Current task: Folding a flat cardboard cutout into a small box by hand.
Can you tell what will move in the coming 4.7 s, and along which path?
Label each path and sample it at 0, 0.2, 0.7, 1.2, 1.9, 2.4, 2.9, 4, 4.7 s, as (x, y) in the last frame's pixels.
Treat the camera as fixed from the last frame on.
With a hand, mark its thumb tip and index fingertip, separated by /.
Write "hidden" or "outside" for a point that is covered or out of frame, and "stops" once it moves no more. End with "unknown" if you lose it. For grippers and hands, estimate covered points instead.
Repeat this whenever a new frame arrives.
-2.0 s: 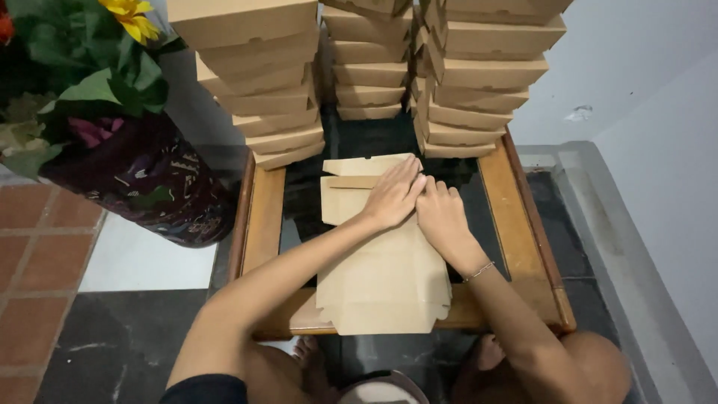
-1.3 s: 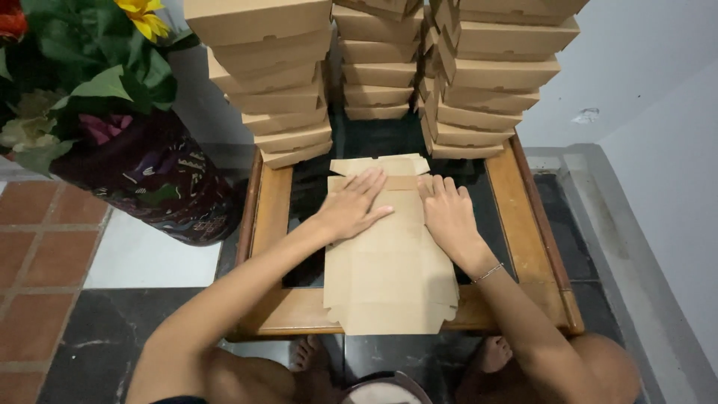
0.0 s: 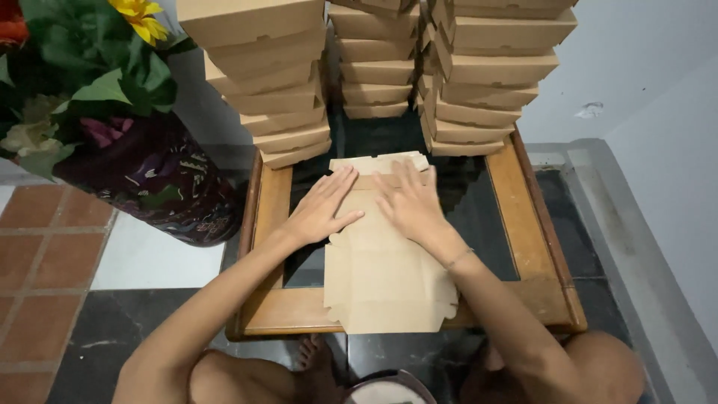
flat brown cardboard box cutout: (388, 239) (388, 239) (388, 239) (385, 235) (385, 223) (385, 223) (386, 219) (388, 237) (390, 235)
left hand: (363, 217)/(358, 173) (363, 215)/(358, 174) (362, 192)/(358, 172) (360, 168)/(358, 172) (358, 146)/(364, 146) (355, 132)/(362, 131) (364, 138)/(366, 134) (401, 193)/(411, 191) (401, 217)/(413, 196)
right hand: (377, 200)/(374, 179) (402, 200)/(405, 176) (406, 204)/(429, 166) (402, 212)/(414, 170) (390, 234)/(388, 199) (374, 241)/(378, 210) (371, 234)/(377, 202) (368, 228)/(384, 238) (352, 269)/(369, 271)

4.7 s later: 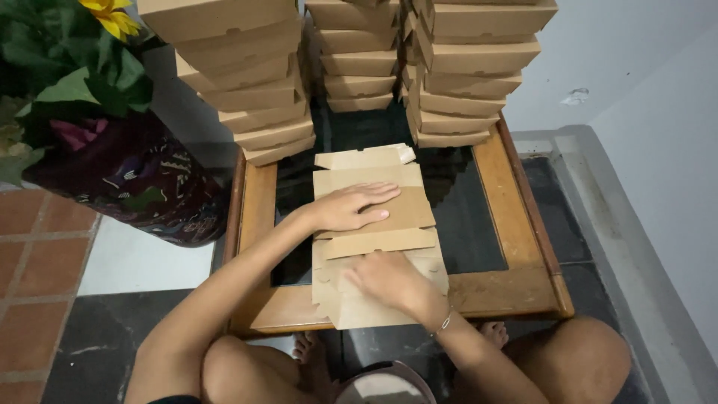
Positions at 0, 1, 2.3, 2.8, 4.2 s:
left hand: (388, 215)/(400, 192) (393, 232)/(399, 196) (416, 297)/(430, 263) (416, 299)/(431, 251) (379, 223)/(377, 183)
right hand: (340, 269)/(358, 270) (392, 212)/(393, 183) (318, 232)/(336, 199) (322, 234)/(337, 198) (390, 224)/(402, 187)

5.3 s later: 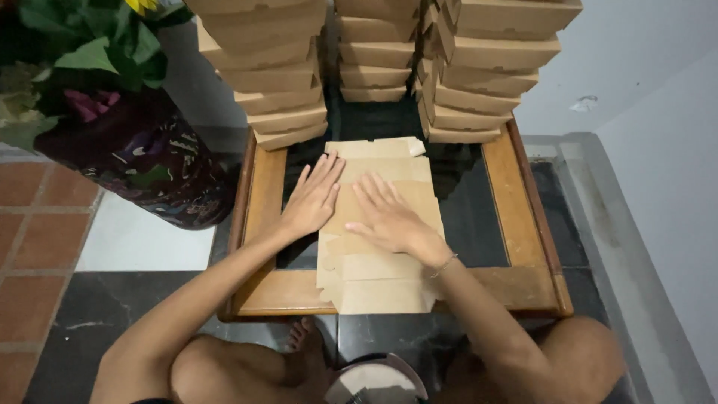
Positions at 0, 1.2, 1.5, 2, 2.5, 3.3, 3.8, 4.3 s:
left hand: (336, 185)/(344, 160) (453, 195)/(452, 157) (438, 195)/(447, 165) (359, 180)/(364, 154) (347, 169)/(357, 151) (354, 201)/(359, 173) (345, 231)/(355, 174) (343, 230)/(356, 175)
right hand: (346, 225)/(355, 185) (397, 218)/(417, 179) (399, 212)/(418, 175) (394, 211)/(415, 177) (316, 230)/(329, 191) (424, 207)/(415, 179) (442, 236)/(426, 180) (440, 234)/(424, 182)

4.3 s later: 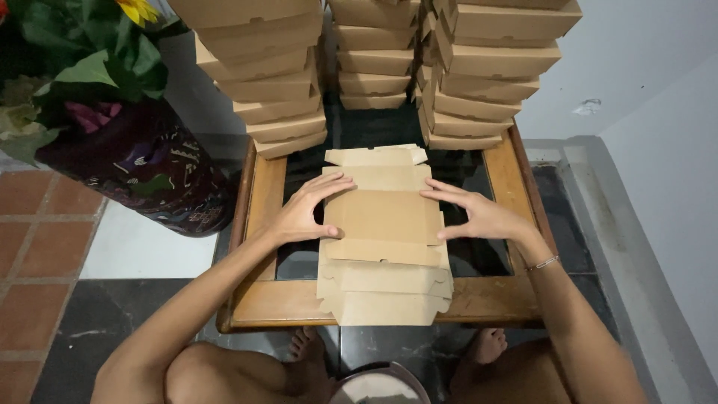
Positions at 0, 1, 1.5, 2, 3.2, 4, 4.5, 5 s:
flat brown cardboard box cutout: (384, 233) (384, 227) (383, 197) (381, 198) (385, 229) (387, 237) (383, 242) (383, 243)
left hand: (340, 241)/(353, 185) (354, 197)/(356, 185) (351, 155)/(346, 168) (363, 141)/(345, 140) (384, 166)/(394, 181) (389, 200)/(411, 192) (389, 215)/(410, 201) (390, 222)/(409, 201)
right hand: (438, 244)/(422, 191) (430, 187)/(445, 202) (395, 224)/(394, 196) (377, 235)/(378, 203) (372, 243)/(385, 239) (380, 275)/(401, 250) (371, 291)/(371, 247) (354, 341)/(338, 298)

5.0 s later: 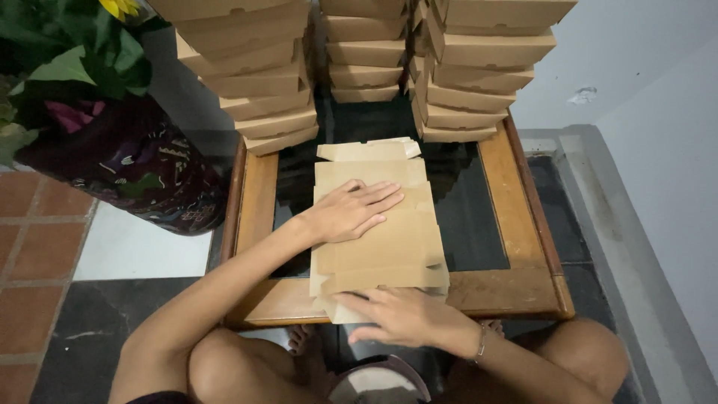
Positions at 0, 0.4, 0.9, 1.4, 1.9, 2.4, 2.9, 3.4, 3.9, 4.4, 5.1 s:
left hand: (384, 217)/(403, 194) (384, 222)/(399, 195) (402, 229)/(408, 192) (405, 240)/(415, 200) (412, 271)/(426, 222) (411, 282)/(426, 229) (411, 281)/(421, 249) (406, 274)/(414, 258) (410, 285)/(427, 233) (407, 283)/(425, 231) (411, 281)/(420, 251)
right hand: (350, 338)/(332, 296) (363, 291)/(354, 269) (390, 271)/(402, 224) (421, 230)/(417, 205) (430, 218)/(419, 197) (426, 208)/(409, 195) (376, 207)/(363, 203) (333, 210)/(319, 207) (415, 204)/(395, 198) (423, 205)/(407, 193) (337, 204)/(335, 201)

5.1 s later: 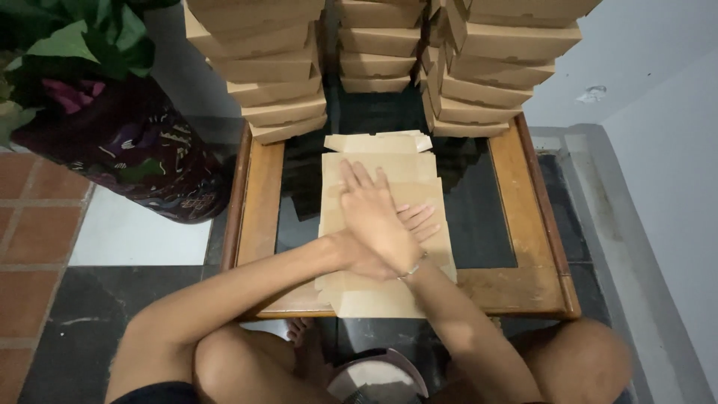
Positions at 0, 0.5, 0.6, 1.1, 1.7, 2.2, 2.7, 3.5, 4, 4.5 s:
left hand: (423, 278)/(432, 247) (425, 280)/(433, 250) (420, 275)/(431, 243) (414, 197)/(421, 197) (433, 151)/(438, 172) (391, 143)/(399, 167) (347, 137)/(362, 157) (338, 134)/(367, 154) (362, 145)/(374, 159) (395, 185)/(394, 169)
right hand: (346, 196)/(343, 193) (356, 199)/(348, 193) (365, 202)/(363, 192) (417, 202)/(411, 184) (413, 205)/(411, 192) (413, 203)/(411, 184) (413, 202)/(410, 184) (331, 211)/(339, 193) (403, 202)/(397, 188) (419, 197)/(416, 183)

